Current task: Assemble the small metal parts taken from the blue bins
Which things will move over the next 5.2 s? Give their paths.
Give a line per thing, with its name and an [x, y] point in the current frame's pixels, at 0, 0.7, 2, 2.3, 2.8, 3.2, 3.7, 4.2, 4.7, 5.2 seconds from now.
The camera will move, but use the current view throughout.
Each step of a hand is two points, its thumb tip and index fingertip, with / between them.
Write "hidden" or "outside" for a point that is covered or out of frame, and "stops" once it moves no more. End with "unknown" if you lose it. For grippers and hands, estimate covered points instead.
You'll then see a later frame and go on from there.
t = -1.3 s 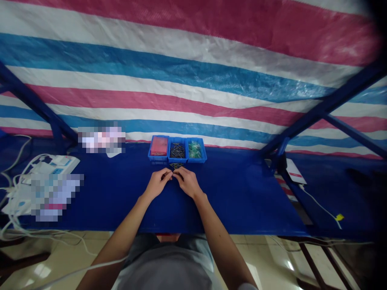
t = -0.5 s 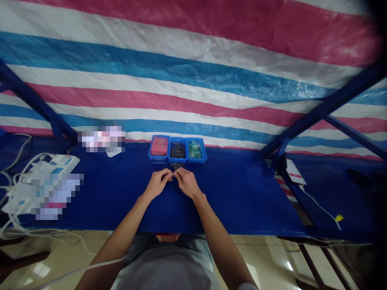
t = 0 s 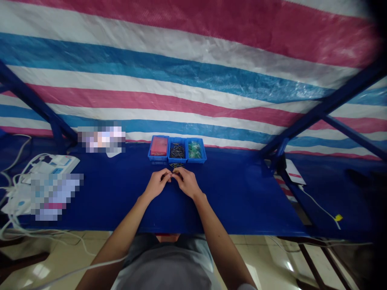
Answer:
right hand: [174, 174]/[173, 174] [175, 173]/[174, 177] [173, 175]/[169, 177] [172, 175]/[171, 179] [171, 173]/[169, 181] [171, 172]/[170, 181] [172, 173]/[173, 181] [174, 170]/[174, 181] [173, 173]/[170, 174] [173, 172]/[169, 174]

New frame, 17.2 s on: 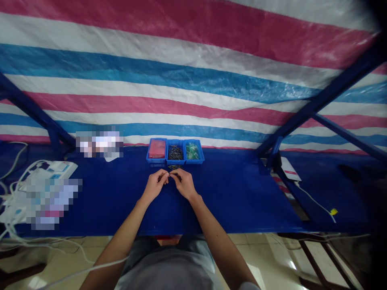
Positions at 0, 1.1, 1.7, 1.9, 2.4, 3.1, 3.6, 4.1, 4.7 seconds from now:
right hand: [172, 174]/[169, 175] [172, 172]/[175, 180] [173, 172]/[175, 180] [174, 172]/[176, 181] [177, 169]/[178, 179] [175, 169]/[173, 169] [174, 173]/[171, 172] [175, 173]/[171, 174] [175, 175]/[170, 176]

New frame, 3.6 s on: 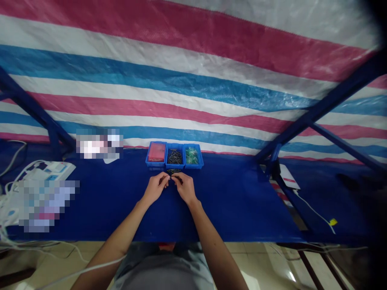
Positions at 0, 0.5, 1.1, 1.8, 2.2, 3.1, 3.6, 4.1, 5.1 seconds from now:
right hand: [174, 177]/[170, 176] [174, 177]/[170, 178] [174, 179]/[169, 180] [174, 177]/[174, 184] [174, 178]/[170, 179] [174, 178]/[170, 179] [172, 178]/[174, 187] [173, 179]/[170, 179] [173, 178]/[171, 180]

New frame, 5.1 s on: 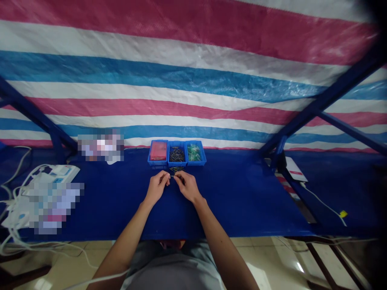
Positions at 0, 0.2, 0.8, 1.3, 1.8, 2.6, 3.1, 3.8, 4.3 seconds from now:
small metal pin assembly: [172, 177] [172, 176] [173, 176] [174, 175] [181, 152] hidden hidden hidden hidden
left hand: [170, 175]/[170, 180] [170, 175]/[170, 180] [170, 175]/[171, 180] [170, 175]/[170, 180] [167, 173]/[169, 178] [166, 173]/[169, 177] [171, 176]/[172, 173] [175, 181]/[177, 180] [172, 178]/[171, 177]
right hand: [175, 177]/[174, 179] [176, 176]/[175, 180] [177, 175]/[176, 180] [179, 175]/[176, 177] [183, 155]/[181, 153] [178, 175]/[177, 174] [176, 177]/[175, 177] [174, 177]/[176, 177] [173, 180]/[172, 178]

